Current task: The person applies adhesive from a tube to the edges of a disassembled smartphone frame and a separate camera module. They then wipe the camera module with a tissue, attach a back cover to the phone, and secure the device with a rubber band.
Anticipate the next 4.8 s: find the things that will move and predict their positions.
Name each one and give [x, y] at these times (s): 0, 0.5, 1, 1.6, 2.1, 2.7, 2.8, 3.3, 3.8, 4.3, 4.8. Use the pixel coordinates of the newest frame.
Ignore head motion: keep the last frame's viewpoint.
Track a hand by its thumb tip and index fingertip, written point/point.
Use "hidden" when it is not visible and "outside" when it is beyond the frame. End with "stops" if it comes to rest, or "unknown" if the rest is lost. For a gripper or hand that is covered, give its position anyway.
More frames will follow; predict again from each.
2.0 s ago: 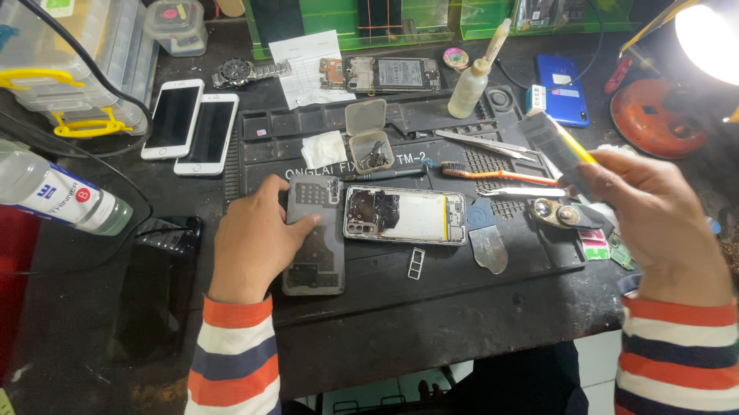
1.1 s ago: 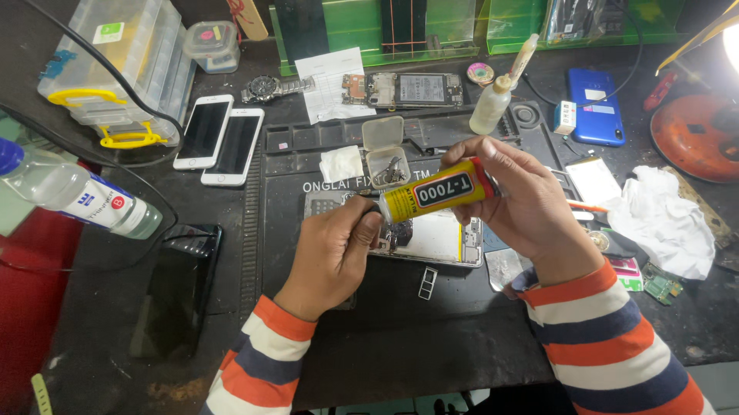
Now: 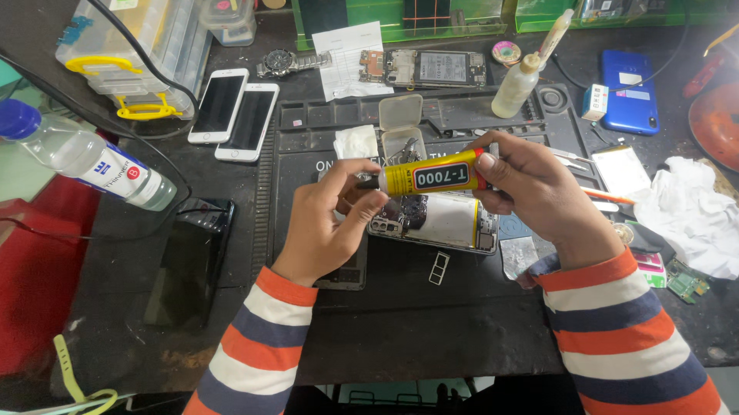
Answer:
yellow T-7000 glue tube: [434, 176] [429, 184] [372, 150] [371, 138] [443, 177] [461, 156] [503, 134] [543, 109] [536, 109] [535, 112] [542, 110]
small black glue cap: [366, 181] [365, 189] hidden hidden [369, 185] [317, 168] [298, 151] hidden hidden hidden hidden
left hand: [381, 194]/[378, 170] [360, 178]/[369, 204] [365, 176]/[355, 155] [354, 172]/[353, 152] [360, 175]/[358, 209] [309, 146]/[318, 191] [282, 138]/[303, 167] [431, 195]/[430, 187] [439, 193]/[436, 194] [433, 192]/[438, 190] [440, 161]/[434, 171]
right hand: [482, 155]/[459, 167] [476, 164]/[454, 170] [446, 225]/[452, 164] [435, 227]/[436, 151] [485, 162]/[457, 159] [507, 153]/[483, 146] [557, 125]/[534, 128] [594, 96]/[568, 119] [598, 99]/[543, 105] [596, 100]/[541, 106] [603, 98]/[547, 103]

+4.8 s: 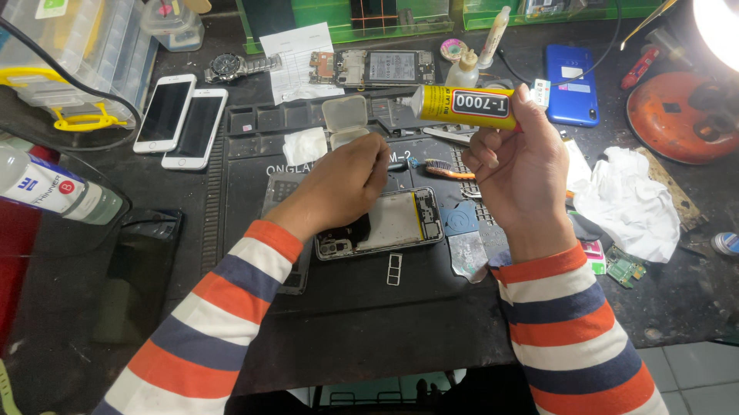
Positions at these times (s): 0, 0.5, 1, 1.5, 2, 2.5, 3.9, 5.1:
yellow T-7000 glue tube: [473, 106] [471, 108] [406, 188] [370, 200] [371, 197] [366, 197] [430, 189] [481, 181]
left hand: [385, 160]/[382, 170] [342, 153]/[318, 178] [332, 260]/[318, 196] [334, 264]/[319, 199] [332, 264]/[319, 202] [332, 263]/[320, 201] [339, 273]/[351, 224] [339, 267]/[352, 225]
right hand: [526, 92]/[479, 99] [526, 94]/[487, 99] [434, 183]/[424, 169] [391, 193]/[385, 185] [392, 188]/[387, 182] [391, 190]/[385, 184] [454, 176]/[451, 190] [510, 169]/[500, 174]

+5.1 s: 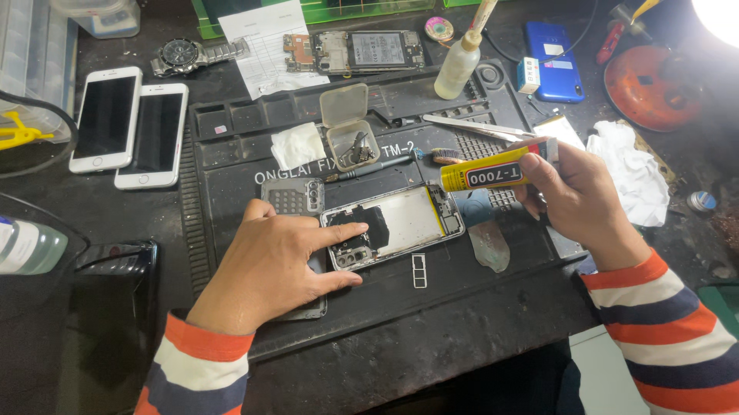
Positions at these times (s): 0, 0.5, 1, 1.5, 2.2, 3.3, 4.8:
yellow T-7000 glue tube: [494, 169] [515, 175] [505, 213] [505, 236] [527, 251] [489, 175] [416, 197]
right hand: [528, 155]/[512, 161] [550, 164]/[534, 168] [528, 234]/[529, 203] [530, 264]/[523, 226] [559, 275]/[548, 239] [487, 171]/[468, 154] [406, 192]/[391, 190]

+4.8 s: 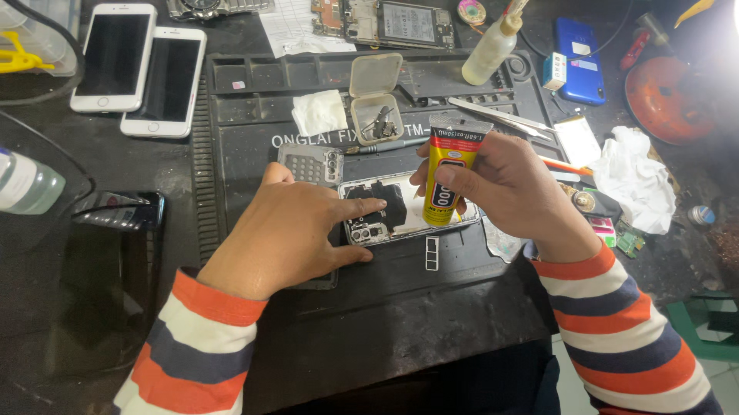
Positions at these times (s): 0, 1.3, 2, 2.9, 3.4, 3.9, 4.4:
yellow T-7000 glue tube: [448, 176] [405, 177] [377, 181] [357, 171] [363, 159] [369, 144] [377, 129]
left hand: [369, 256]/[376, 207] [353, 249]/[338, 177] [352, 248]/[330, 183] [346, 247]/[328, 185] [351, 249]/[334, 178] stops
right hand: [440, 169]/[422, 167] [392, 172]/[399, 189] [359, 180]/[408, 188] [345, 168]/[367, 178] [354, 156]/[359, 163] [357, 141]/[367, 145] [368, 130]/[368, 117]

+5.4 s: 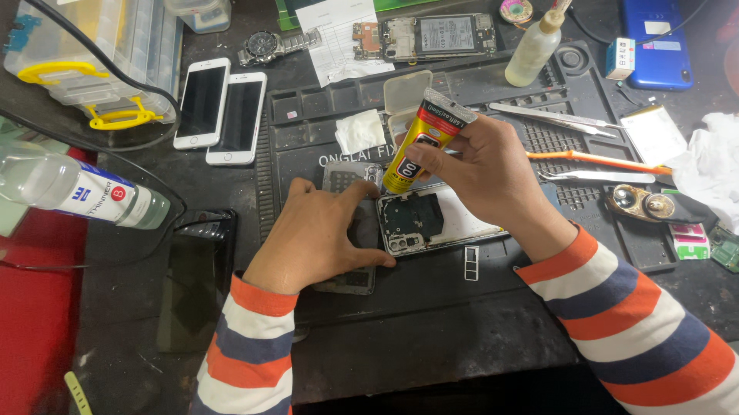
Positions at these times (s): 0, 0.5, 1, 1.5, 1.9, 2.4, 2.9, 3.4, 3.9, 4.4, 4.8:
yellow T-7000 glue tube: [423, 144] [427, 152] [416, 156] [422, 154] [416, 156] [419, 153] [433, 146] [433, 146] [439, 147] [505, 127] [546, 123]
right hand: [410, 152]/[411, 145] [434, 153]/[445, 121] [415, 157]/[412, 144] [419, 154]/[412, 146] [413, 156]/[408, 141] [420, 153]/[423, 135] [439, 145]/[459, 99] [438, 148]/[455, 103] [443, 150]/[460, 113] [508, 117]/[503, 103] [551, 117]/[555, 98]

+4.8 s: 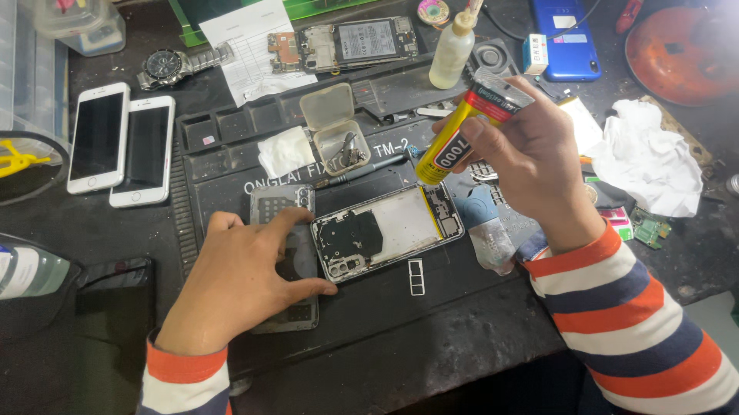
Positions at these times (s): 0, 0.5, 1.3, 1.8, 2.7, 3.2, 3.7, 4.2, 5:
yellow T-7000 glue tube: [464, 130] [446, 138] [467, 128] [481, 122] [487, 120] [489, 125] [498, 135] [509, 156] [515, 179]
right hand: [468, 125]/[470, 103] [449, 135]/[465, 106] [470, 121]/[492, 88] [482, 114]/[497, 91] [488, 110]/[499, 84] [490, 117]/[510, 78] [499, 129]/[517, 94] [513, 156]/[532, 124] [515, 167]/[511, 160]

